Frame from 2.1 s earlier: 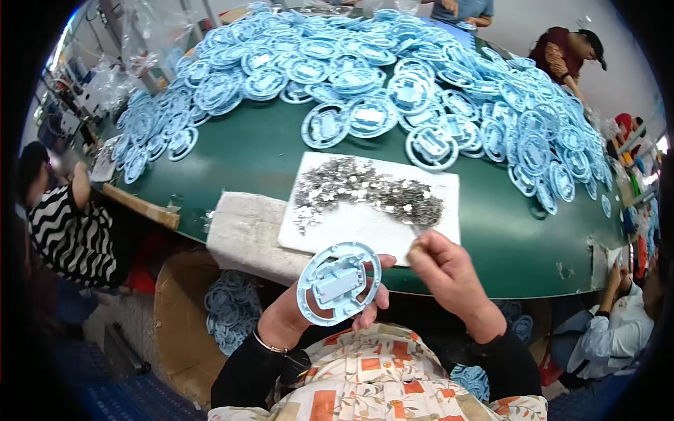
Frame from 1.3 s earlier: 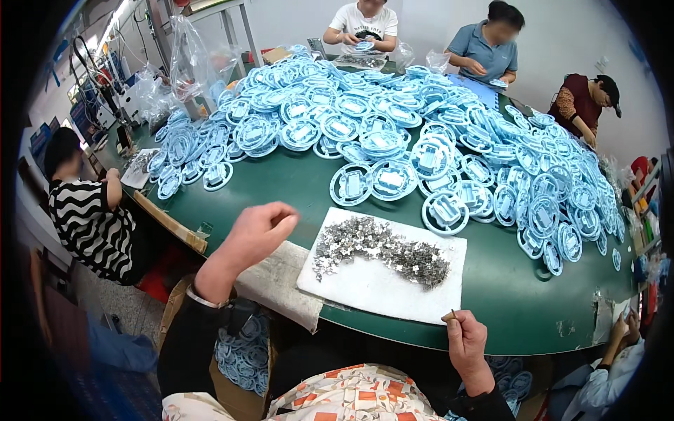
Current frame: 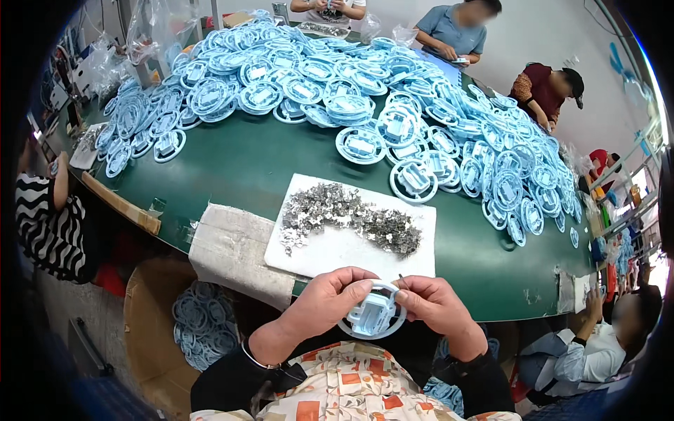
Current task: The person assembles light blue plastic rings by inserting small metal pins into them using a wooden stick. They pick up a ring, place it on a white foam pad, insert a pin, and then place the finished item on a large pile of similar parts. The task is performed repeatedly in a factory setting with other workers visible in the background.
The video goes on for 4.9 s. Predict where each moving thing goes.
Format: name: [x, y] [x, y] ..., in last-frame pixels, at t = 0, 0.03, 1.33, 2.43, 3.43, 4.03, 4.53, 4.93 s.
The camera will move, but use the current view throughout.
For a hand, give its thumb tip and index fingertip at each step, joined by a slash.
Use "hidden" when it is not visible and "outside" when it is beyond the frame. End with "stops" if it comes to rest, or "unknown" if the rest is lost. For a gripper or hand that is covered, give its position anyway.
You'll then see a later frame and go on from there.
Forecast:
light blue plastic ring: [372, 310] [369, 310] [344, 305] [370, 273] [374, 271] [369, 272] stops
thin stick tool: [401, 278] [401, 274] [350, 232] [425, 238] [421, 256] [393, 257] [398, 251] hidden
left hand: [367, 285]/[376, 280] [365, 283]/[374, 281] [348, 273]/[359, 278] [361, 248]/[372, 242] [374, 274]/[365, 247] [369, 274]/[358, 248] stops
right hand: [399, 289]/[389, 286] [396, 285]/[387, 282] [353, 246]/[350, 237] [413, 257]/[411, 258] [411, 269]/[412, 264] [392, 267]/[395, 261] [400, 261]/[397, 247] [406, 277]/[386, 255]

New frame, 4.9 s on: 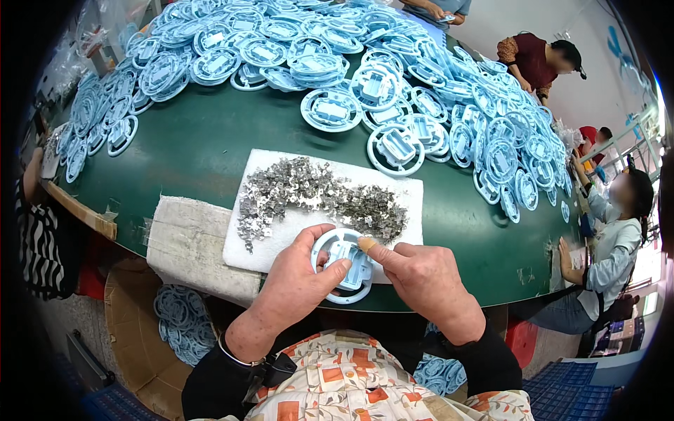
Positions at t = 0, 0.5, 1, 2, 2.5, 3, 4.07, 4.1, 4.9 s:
light blue plastic ring: [343, 266] [346, 267] [345, 265] [329, 274] [339, 268] [369, 300] [364, 291] [363, 292] [352, 274]
thin stick tool: hidden hidden hidden hidden hidden [406, 262] [399, 239] [399, 239] [380, 261]
left hand: [349, 263]/[333, 233] [350, 264]/[334, 234] [345, 262]/[333, 232] [328, 257]/[358, 246] [321, 253]/[341, 235] [366, 269]/[369, 266] [373, 254]/[372, 252] [374, 254]/[372, 253] [340, 240]/[347, 234]
right hand: [390, 265]/[365, 242] [391, 268]/[368, 245] [395, 263]/[382, 240] [375, 289]/[366, 262] [361, 318]/[359, 289] [409, 272]/[398, 272] [393, 255]/[392, 248] [393, 254]/[390, 249] [380, 267]/[386, 264]

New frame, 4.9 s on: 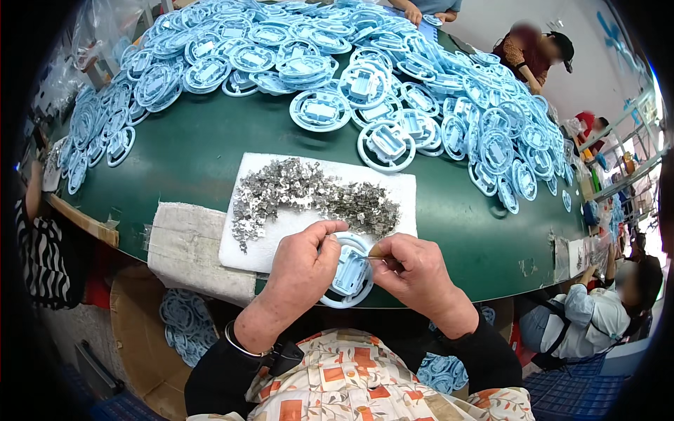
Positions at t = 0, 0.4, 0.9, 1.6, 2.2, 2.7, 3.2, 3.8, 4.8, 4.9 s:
light blue plastic ring: [345, 270] [344, 270] [347, 277] [321, 274] [323, 295] [305, 325] [297, 284] [308, 270] stops
thin stick tool: [372, 257] [367, 261] [394, 247] [406, 251] [375, 262] [273, 239] [330, 218] [324, 249] hidden hidden
left hand: [332, 237]/[339, 231] [332, 238]/[340, 232] [331, 247]/[346, 234] [316, 249]/[350, 246] [321, 273]/[352, 270] [293, 312]/[307, 283] [283, 266]/[296, 246] [299, 237]/[304, 230] stops
right hand: [373, 263]/[378, 259] [369, 266]/[370, 253] [374, 259]/[367, 253] [375, 263]/[367, 255] [351, 277]/[353, 260] [282, 246]/[280, 234] [319, 239]/[323, 236] [323, 259]/[327, 251] [349, 272]/[323, 249] [350, 273]/[323, 249]

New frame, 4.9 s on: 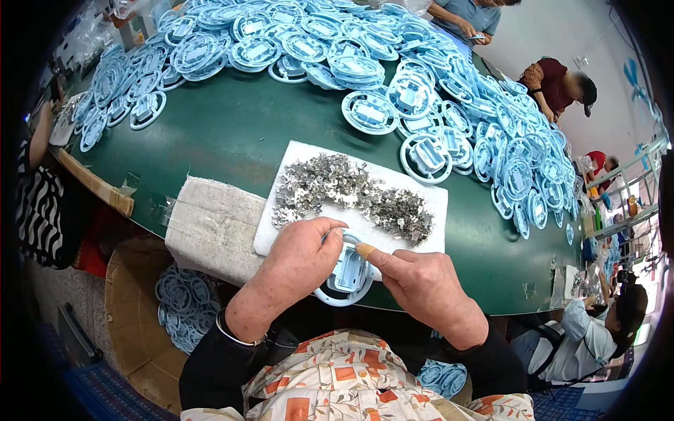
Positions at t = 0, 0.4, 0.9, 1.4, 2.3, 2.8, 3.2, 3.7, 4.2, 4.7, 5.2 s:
light blue plastic ring: [344, 268] [346, 271] [346, 267] [390, 301] [331, 301] [156, 307] hidden hidden hidden hidden hidden
light blue plastic ring: [425, 158] [425, 158] [425, 158] [425, 158] [425, 158] [425, 158] [425, 158] [424, 159] [448, 246] [397, 276] [368, 300]
thin stick tool: hidden hidden [393, 242] [409, 255] [413, 263] hidden hidden hidden hidden hidden [382, 224]
left hand: [338, 233]/[338, 228] [337, 232]/[339, 229] [336, 233]/[348, 231] [369, 279]/[387, 245] [333, 279]/[379, 277] [146, 294]/[156, 287] [301, 191]/[301, 178] [430, 169]/[428, 122] [438, 270]/[506, 206] [389, 260]/[389, 240] [368, 274]/[372, 274]
right hand: [384, 276]/[364, 249] [389, 273]/[372, 258] [398, 265]/[398, 250] [417, 270]/[400, 278] [386, 284]/[394, 282] [432, 277]/[433, 283] [434, 279]/[433, 283] [428, 280]/[429, 284] [464, 265]/[453, 248] [433, 280]/[416, 276] [387, 236]/[388, 226]

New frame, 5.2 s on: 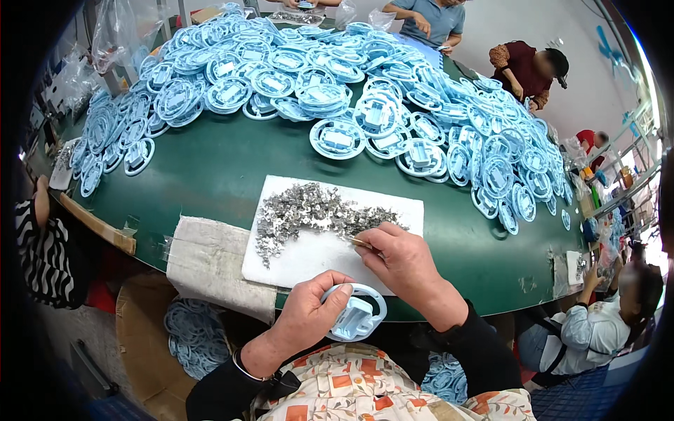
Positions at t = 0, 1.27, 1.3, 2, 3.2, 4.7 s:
light blue plastic ring: [353, 313] [354, 315] [354, 314] [348, 295] stops
thin stick tool: [357, 241] [323, 230] [329, 229] [377, 277] hidden hidden
left hand: [348, 289]/[354, 288] [349, 293]/[357, 295] [348, 291]/[357, 293] [331, 269]/[344, 263] [336, 271]/[342, 262] [333, 270]/[337, 260]
right hand: [363, 252]/[363, 243] [330, 244]/[327, 237] [334, 245]/[331, 238] [370, 288]/[369, 280] [384, 294]/[361, 278] [380, 289]/[367, 281]

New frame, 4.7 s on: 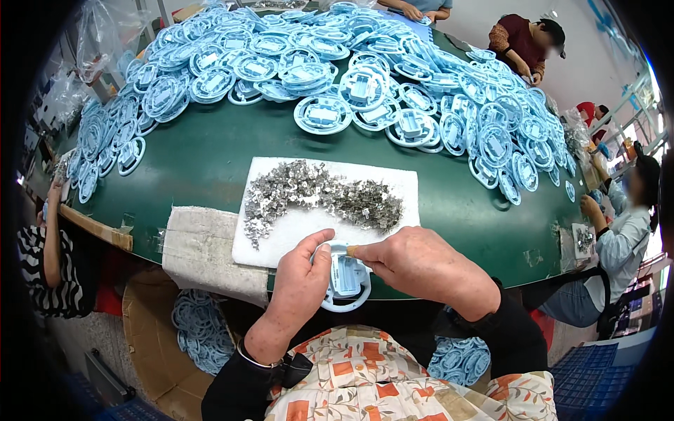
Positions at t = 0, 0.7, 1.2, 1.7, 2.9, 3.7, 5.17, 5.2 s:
light blue plastic ring: [343, 277] [357, 285] [323, 266] [340, 260] [343, 280] [354, 288] [338, 268] [338, 268]
thin stick tool: hidden [370, 241] hidden hidden [393, 161] [370, 228] [360, 251] [358, 251]
left hand: [326, 248]/[330, 238] [338, 263]/[349, 244] [332, 261]/[350, 238] [337, 259]/[336, 230] [334, 253]/[340, 249] [368, 252]/[363, 251] [337, 254]/[328, 229] [336, 254]/[328, 229]
right hand: [374, 264]/[360, 257] [372, 255]/[363, 255] [370, 269]/[355, 247] [365, 299]/[358, 280] [392, 179]/[394, 180] [380, 245]/[380, 241] [364, 260]/[366, 252] [363, 260]/[365, 252]

